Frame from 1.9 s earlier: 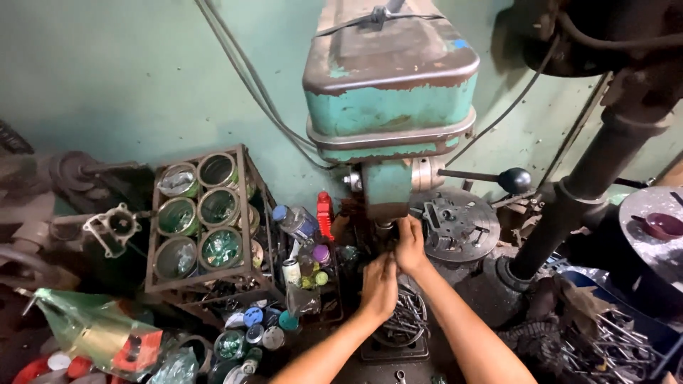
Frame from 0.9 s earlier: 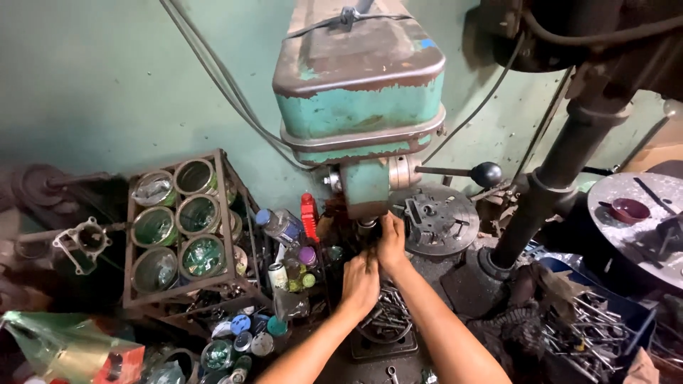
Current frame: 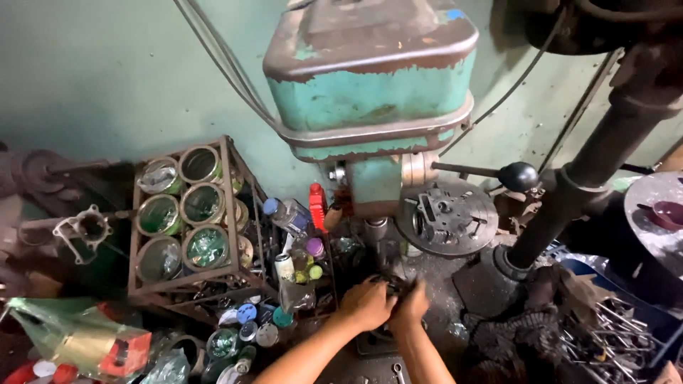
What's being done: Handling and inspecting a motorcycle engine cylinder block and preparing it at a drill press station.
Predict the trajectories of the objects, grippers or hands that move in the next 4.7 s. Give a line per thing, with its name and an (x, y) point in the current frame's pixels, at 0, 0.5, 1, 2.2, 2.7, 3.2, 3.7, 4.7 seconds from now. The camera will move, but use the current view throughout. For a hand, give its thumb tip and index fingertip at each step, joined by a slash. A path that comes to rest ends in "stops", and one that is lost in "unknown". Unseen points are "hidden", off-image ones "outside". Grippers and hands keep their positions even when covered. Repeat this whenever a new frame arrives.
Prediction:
silver finned engine cylinder head: (444, 213) (444, 213) (439, 203) (379, 291) (375, 279) (374, 267) stops
left hand: (393, 295)/(380, 294) (333, 219)/(327, 217) (327, 147)/(334, 139) (355, 270)/(378, 276) (353, 260)/(373, 266) (351, 248)/(367, 255) (350, 242)/(367, 246) (349, 245)/(364, 245)
right hand: (417, 276)/(403, 280) (429, 278)/(449, 273) (409, 215)/(443, 184) (397, 286)/(390, 281) (393, 273)/(387, 272) (392, 261)/(383, 258) (395, 253)/(388, 251) (396, 254)/(385, 251)

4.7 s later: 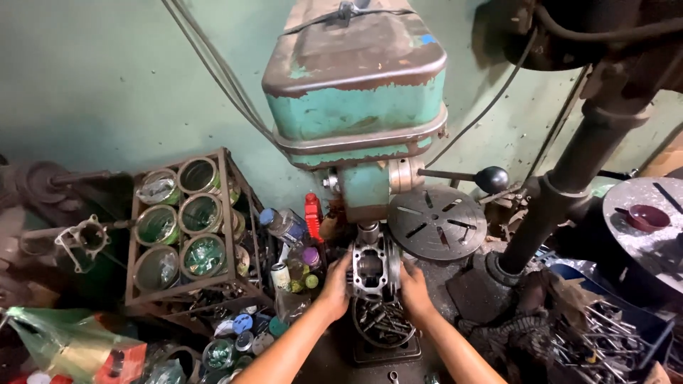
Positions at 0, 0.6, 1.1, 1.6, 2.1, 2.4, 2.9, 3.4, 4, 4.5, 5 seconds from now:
silver finned engine cylinder head: (372, 269) (374, 269) (373, 267) (373, 266) (373, 268) (375, 269) (375, 268) (373, 269) (384, 307) (390, 334) (398, 329)
left hand: (350, 251)/(365, 252) (349, 254)/(366, 258) (349, 252)/(364, 258) (349, 249)/(361, 258) (347, 252)/(356, 264) (350, 253)/(365, 267) (350, 253)/(362, 268) (348, 254)/(350, 266) (361, 282)/(356, 283) (357, 322)/(373, 318) unknown
right hand: (396, 261)/(386, 258) (399, 263)/(394, 259) (399, 263)/(390, 258) (397, 261)/(384, 259) (397, 263)/(386, 261) (400, 266)/(392, 262) (400, 264)/(391, 260) (396, 264)/(386, 261) (396, 301)/(398, 302) (459, 236)/(482, 230) (459, 268)/(465, 261)

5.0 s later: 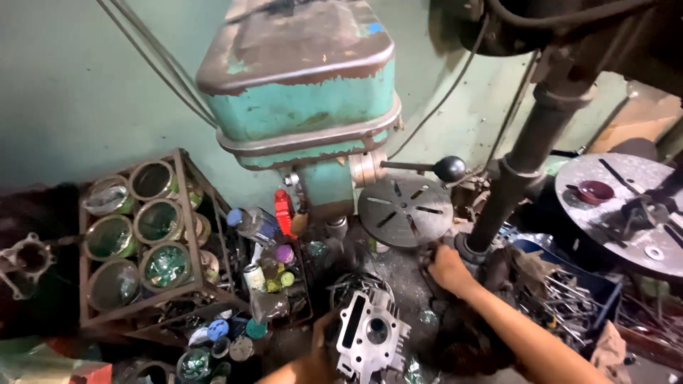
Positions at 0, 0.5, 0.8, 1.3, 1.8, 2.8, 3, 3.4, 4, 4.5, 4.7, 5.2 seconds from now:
silver finned engine cylinder head: (373, 324) (380, 318) (385, 320) (386, 330) (375, 331) (432, 224) (429, 215) (426, 210) stops
right hand: (428, 256)/(433, 248) (435, 328)/(424, 322) (423, 343)/(416, 340) (429, 353)/(418, 341) (424, 353)/(409, 343) (438, 222)/(438, 212) (435, 212)/(433, 204) (439, 199)/(444, 192) (404, 270)/(408, 260) (383, 308)/(385, 303) (368, 251)/(371, 230) (316, 232)/(319, 218)

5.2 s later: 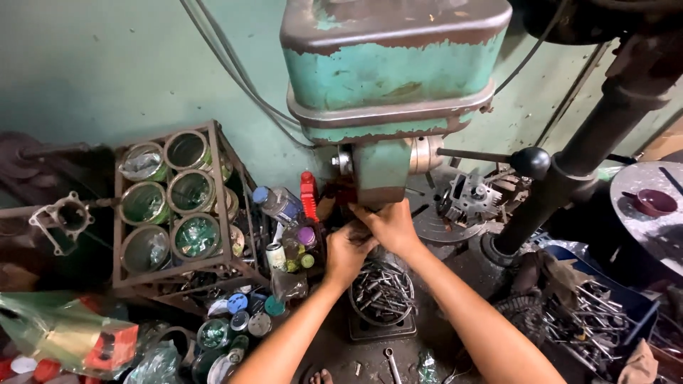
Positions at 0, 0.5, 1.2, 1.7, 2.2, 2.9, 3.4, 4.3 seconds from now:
small thin metal rod: hidden hidden hidden hidden hidden (405, 275) (421, 272) hidden
left hand: (378, 238)/(373, 229) (373, 234)/(375, 227) (376, 242)/(374, 225) (376, 240)/(372, 228) (373, 283)/(374, 268) (390, 271)/(394, 267) stops
right hand: (354, 209)/(358, 196) (374, 238)/(374, 211) (385, 248)/(387, 233) (372, 231)/(383, 218) (381, 268)/(387, 258) (420, 291)/(412, 280) (431, 276)/(419, 280) (431, 286)/(426, 287)

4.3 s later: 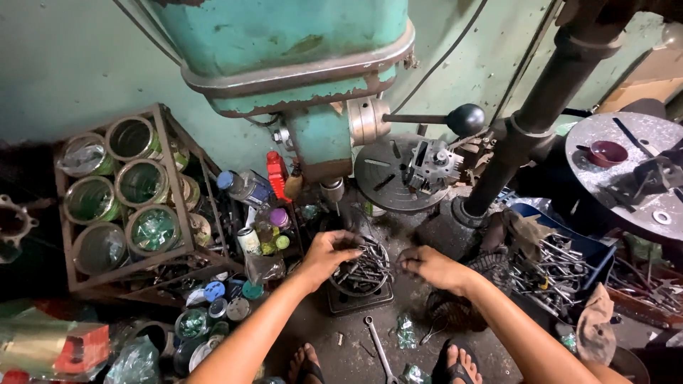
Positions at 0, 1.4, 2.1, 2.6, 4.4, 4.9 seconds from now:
small thin metal rod: hidden (390, 264) (337, 251) (334, 254) hidden hidden
left hand: (360, 255)/(361, 246) (356, 249)/(362, 249) (327, 247)/(332, 248) (325, 258)/(326, 249) (312, 263)/(305, 257) (347, 254)/(343, 243)
right hand: (403, 265)/(400, 266) (397, 268)/(401, 282) (349, 263)/(346, 248) (339, 261)/(338, 250) (291, 232)/(284, 223) (359, 247)/(360, 227)

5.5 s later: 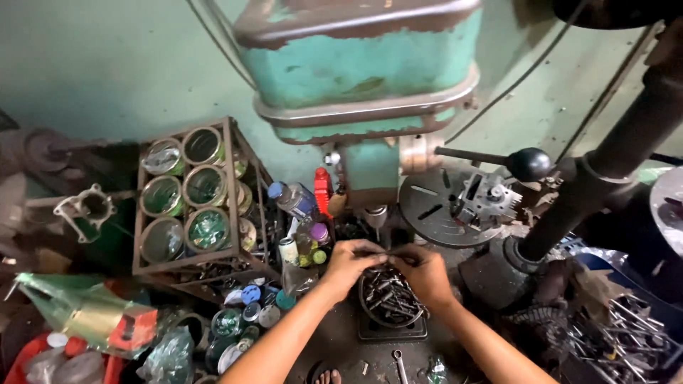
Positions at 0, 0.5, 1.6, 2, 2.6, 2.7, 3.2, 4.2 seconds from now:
left hand: (383, 260)/(383, 255) (405, 216)/(409, 195) (397, 220)/(392, 207) (382, 243)/(378, 215) (376, 247)/(376, 244) stops
right hand: (393, 260)/(394, 253) (390, 254)/(392, 248) (389, 252)/(390, 245) (388, 250)/(392, 243) stops

